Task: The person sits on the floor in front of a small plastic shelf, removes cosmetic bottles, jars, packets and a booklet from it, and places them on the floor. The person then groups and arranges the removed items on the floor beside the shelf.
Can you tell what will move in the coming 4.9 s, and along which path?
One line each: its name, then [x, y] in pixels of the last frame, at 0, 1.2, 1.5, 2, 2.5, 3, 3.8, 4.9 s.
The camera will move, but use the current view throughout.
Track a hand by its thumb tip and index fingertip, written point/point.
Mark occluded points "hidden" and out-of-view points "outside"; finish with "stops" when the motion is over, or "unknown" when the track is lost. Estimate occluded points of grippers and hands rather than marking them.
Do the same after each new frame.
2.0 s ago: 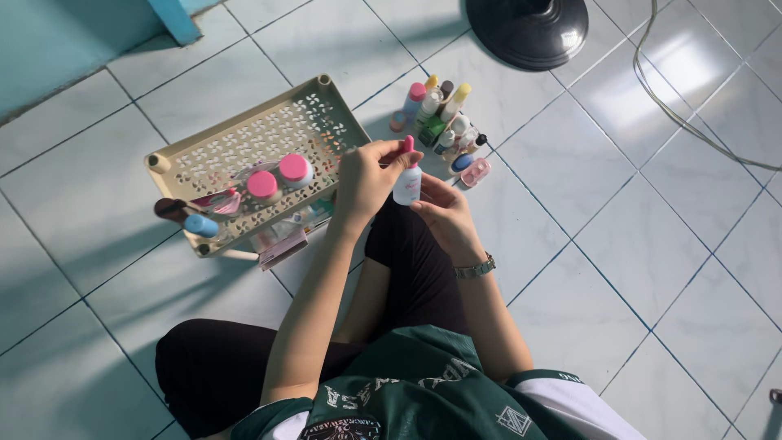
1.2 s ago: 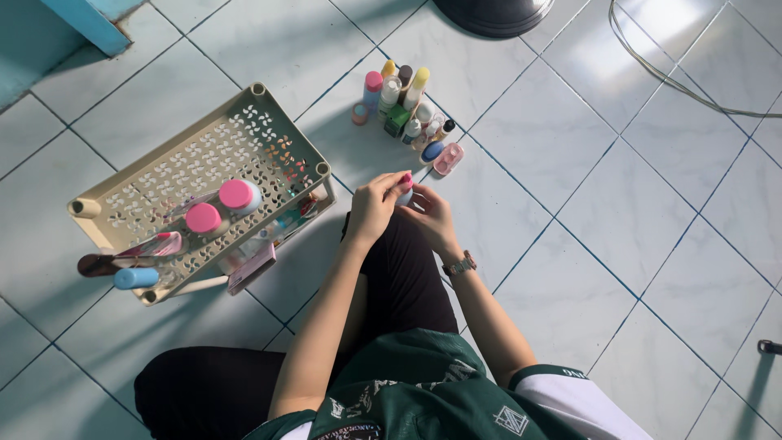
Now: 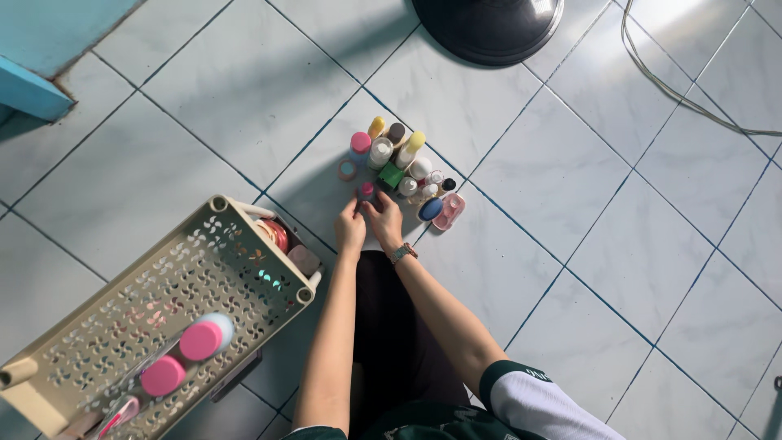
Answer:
small white bottle with pink cap: [367, 192] [370, 167] stops
pale blue jar with pink lid: [207, 337] [207, 337] [207, 337] [207, 337] [207, 337] [207, 337] [207, 337] [218, 321]
left hand: [357, 206]/[357, 182] [369, 200]/[364, 179] [373, 202]/[368, 174] [376, 212]/[372, 189] [391, 242]/[386, 220] [367, 316]/[360, 292] [250, 345]/[199, 328] [241, 332]/[202, 309]
right hand: [359, 196]/[371, 181] [366, 186]/[369, 179] [369, 191]/[369, 178] [367, 215]/[365, 199] [392, 224]/[388, 217] [380, 293]/[376, 271] [256, 311]/[238, 276] [243, 300]/[236, 263]

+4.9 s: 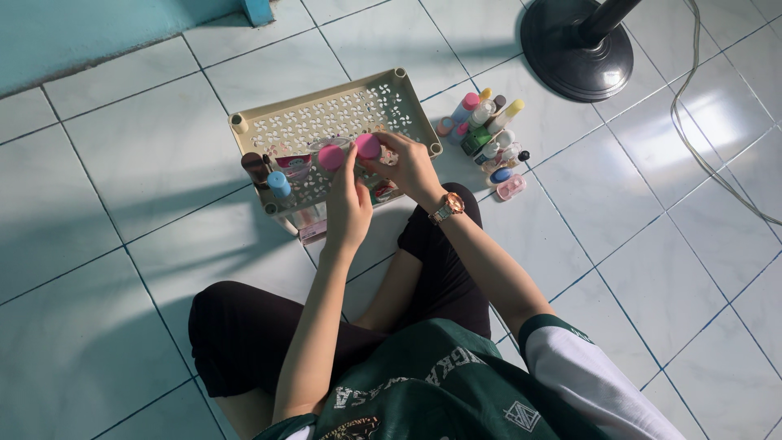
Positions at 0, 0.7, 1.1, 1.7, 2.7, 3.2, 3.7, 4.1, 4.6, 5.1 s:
pale blue jar with pink lid: [368, 149] [387, 183] [414, 192] [478, 197] [454, 152] [448, 147] [434, 132] stops
left hand: [360, 182]/[353, 143] [398, 203]/[371, 161] [421, 213]/[399, 169] [461, 219]/[467, 184] [438, 172]/[441, 151] [434, 172]/[433, 146] [423, 168]/[416, 137] [427, 167]/[417, 134] [449, 196]/[440, 162] [433, 265]/[425, 217]
right hand: [365, 163]/[373, 134] [410, 174]/[393, 170] [434, 188]/[416, 181] [487, 206]/[474, 195] [451, 156]/[451, 157] [443, 153]/[444, 150] [433, 160]/[434, 138] [429, 156]/[434, 136] [444, 180]/[448, 167] [470, 219]/[459, 213]

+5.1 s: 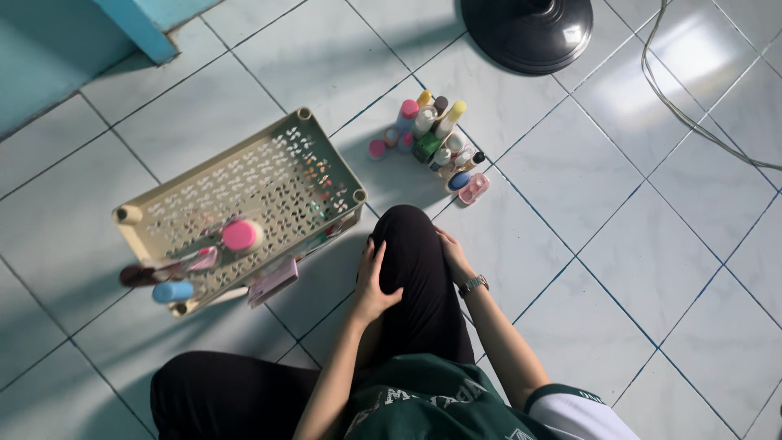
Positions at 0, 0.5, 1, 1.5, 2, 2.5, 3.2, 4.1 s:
clear round plastic case: hidden hidden hidden [253, 206] [253, 195] [271, 216] [353, 235] [432, 247]
left hand: [402, 290]/[383, 243] [357, 321]/[339, 294] [291, 295]/[258, 266] [209, 210]/[206, 184] [228, 202]/[241, 199] [261, 222]/[237, 187] [344, 238]/[335, 208] [419, 245]/[418, 231]
right hand: [436, 228]/[425, 222] [456, 262]/[449, 253] [354, 234]/[350, 212] [266, 207]/[249, 183] [269, 200]/[260, 188] [302, 212]/[293, 164] [376, 233]/[372, 196] [450, 253]/[446, 244]

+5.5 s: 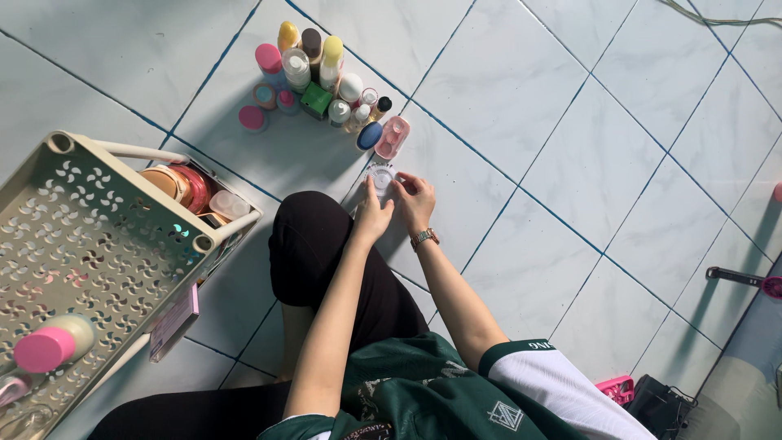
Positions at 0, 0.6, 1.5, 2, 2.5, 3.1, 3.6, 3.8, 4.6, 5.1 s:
cream jar with pink lid: [54, 345] [54, 345] [54, 345] [54, 345] [54, 345] [79, 322] [105, 327] [153, 355] [214, 367] [292, 292]
left hand: [397, 194]/[367, 160] [400, 214]/[397, 187] [382, 282]/[390, 269] [338, 311]/[340, 296] [149, 356]/[43, 385] [114, 336]/[30, 345] [103, 382]/[34, 376] [150, 382]/[113, 348] [209, 391]/[188, 360] [278, 313]/[273, 284]
right hand: [390, 176]/[397, 166] [405, 181]/[407, 167] [385, 239]/[376, 222] [352, 242]/[351, 222] [157, 315]/[115, 302] [111, 316]/[76, 279] [136, 329]/[99, 289] [189, 348]/[154, 308] [250, 362]/[220, 309] [312, 298]/[299, 253]

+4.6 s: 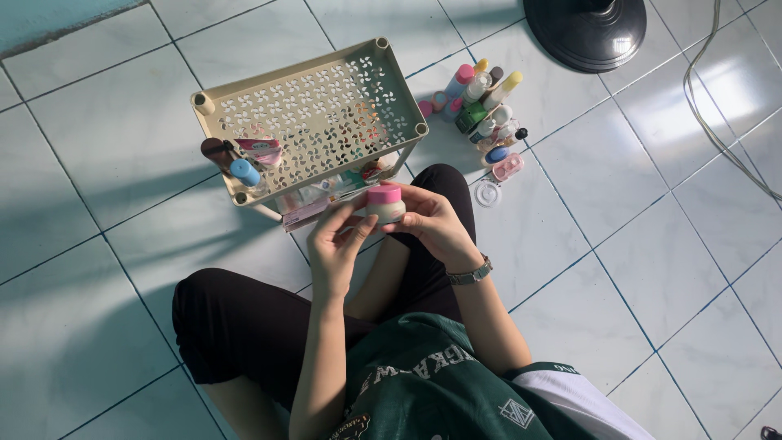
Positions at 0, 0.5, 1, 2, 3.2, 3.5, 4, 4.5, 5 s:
cream jar with pink lid: [385, 204] [426, 206] [446, 191] [444, 128] [437, 117] stops
left hand: [374, 218]/[368, 194] [412, 215]/[413, 197] [435, 212]/[431, 188] [437, 142]/[432, 120] [429, 144]/[424, 117] [429, 143]/[422, 118] [428, 150]/[427, 130] [390, 221]/[382, 210] [348, 258]/[340, 245]
right hand: [404, 218]/[386, 185] [430, 225]/[429, 194] [450, 198]/[448, 182] [443, 124]/[449, 119] [438, 117]/[444, 118] [438, 122]/[446, 121] [440, 157]/[448, 149] [459, 191]/[452, 189] [479, 228]/[473, 222]

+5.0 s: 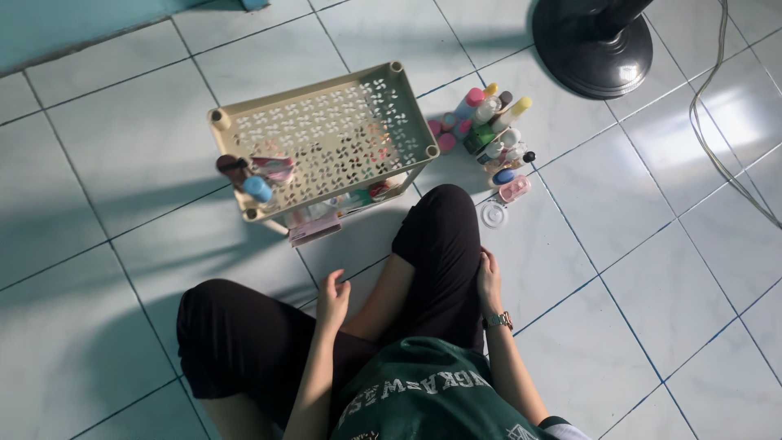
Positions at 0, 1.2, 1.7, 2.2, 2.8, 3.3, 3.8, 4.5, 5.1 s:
pink and white Veet tube: [274, 170] [274, 170] [282, 161] [289, 150] [321, 180] [361, 226] [413, 254] [458, 251] [456, 177]
left hand: [352, 275]/[344, 261] [194, 187]/[186, 169] [203, 126]/[257, 135] [269, 140]/[270, 135] [300, 164]/[291, 170] [345, 211]/[339, 214] [404, 242]/[398, 242] [450, 256]/[447, 246] [451, 182]/[445, 179]
right hand: [484, 249]/[479, 242] [312, 182]/[313, 143] [300, 174]/[293, 151] [309, 158]/[308, 146] [347, 183]/[338, 166] [393, 217]/[374, 211] [432, 254]/[417, 252] [458, 267]/[453, 260] [464, 215]/[464, 205]

